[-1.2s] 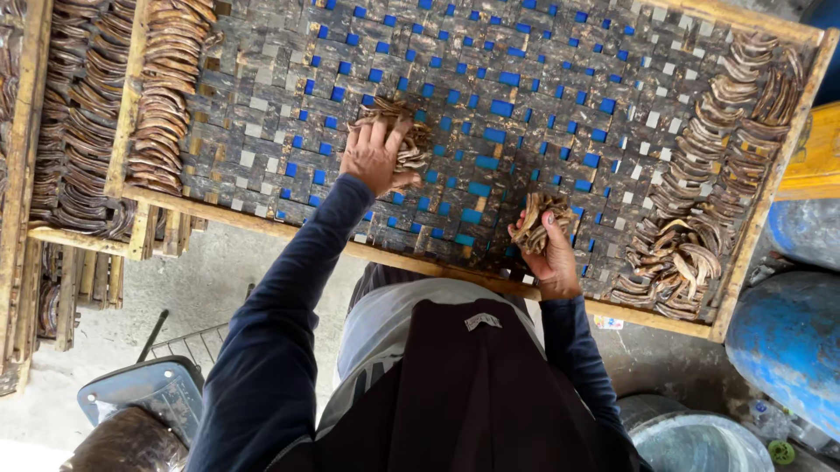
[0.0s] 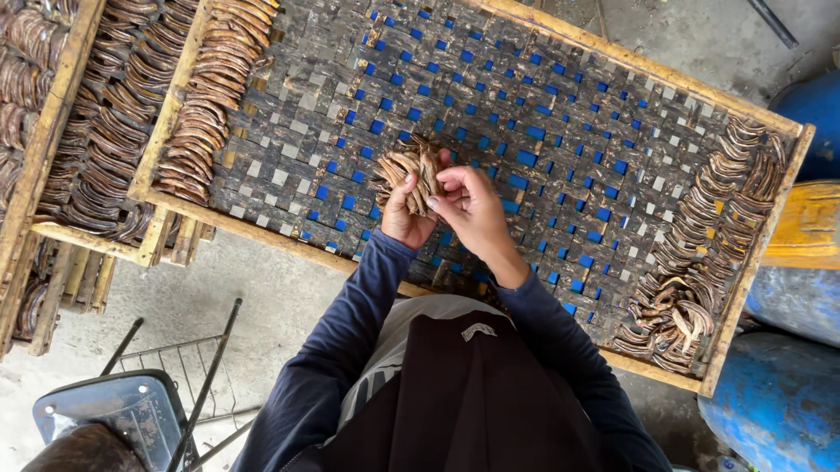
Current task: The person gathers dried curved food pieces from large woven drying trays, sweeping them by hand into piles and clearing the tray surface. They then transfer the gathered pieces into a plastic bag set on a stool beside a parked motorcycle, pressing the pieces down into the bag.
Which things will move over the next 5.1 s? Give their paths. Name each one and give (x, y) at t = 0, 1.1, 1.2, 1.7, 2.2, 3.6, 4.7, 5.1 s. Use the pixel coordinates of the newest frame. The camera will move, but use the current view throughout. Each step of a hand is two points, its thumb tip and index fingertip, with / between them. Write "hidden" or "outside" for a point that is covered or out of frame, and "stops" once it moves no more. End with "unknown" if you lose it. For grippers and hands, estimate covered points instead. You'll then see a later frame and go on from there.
small bunch of dried curved food pieces: (413, 177) (414, 178) (443, 179) (475, 151) (424, 156) hidden hidden hidden
pile of dried curved food pieces: (417, 147) (417, 147) (417, 147) (417, 147) (383, 179) (395, 231) outside outside
left hand: (411, 174)/(439, 154) (438, 184)/(439, 169) (463, 194)/(458, 168) (421, 226)/(424, 224) (428, 208)/(400, 218) (476, 196)/(425, 184) outside outside
right hand: (433, 197)/(441, 177) (454, 190)/(458, 166) (446, 206)/(464, 155) (451, 179)/(475, 127) (419, 183)/(431, 122) (486, 171)/(457, 171) outside outside

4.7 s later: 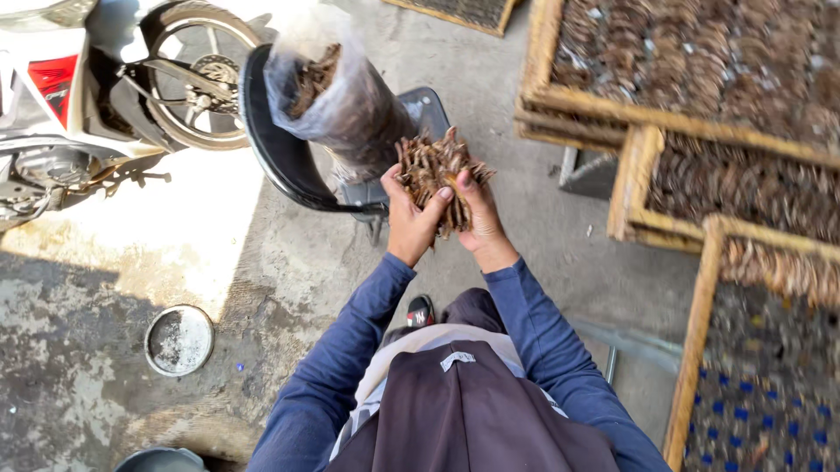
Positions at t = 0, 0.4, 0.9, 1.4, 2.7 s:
pile of dried curved food pieces: (437, 174) (293, 47) (290, 27) (281, 9) (299, 33)
clear plastic bag of dried pieces: (336, 94) (336, 94) (336, 94) (378, 160) (366, 157)
left hand: (446, 190)/(407, 163) (327, 111)/(305, 105) (347, 88)/(333, 88) (347, 103)/(339, 82) (394, 143)/(376, 99)
right hand: (465, 176)/(447, 152) (344, 92)/(337, 97) (349, 63)/(349, 75) (366, 104)/(388, 112) (387, 130)/(399, 133)

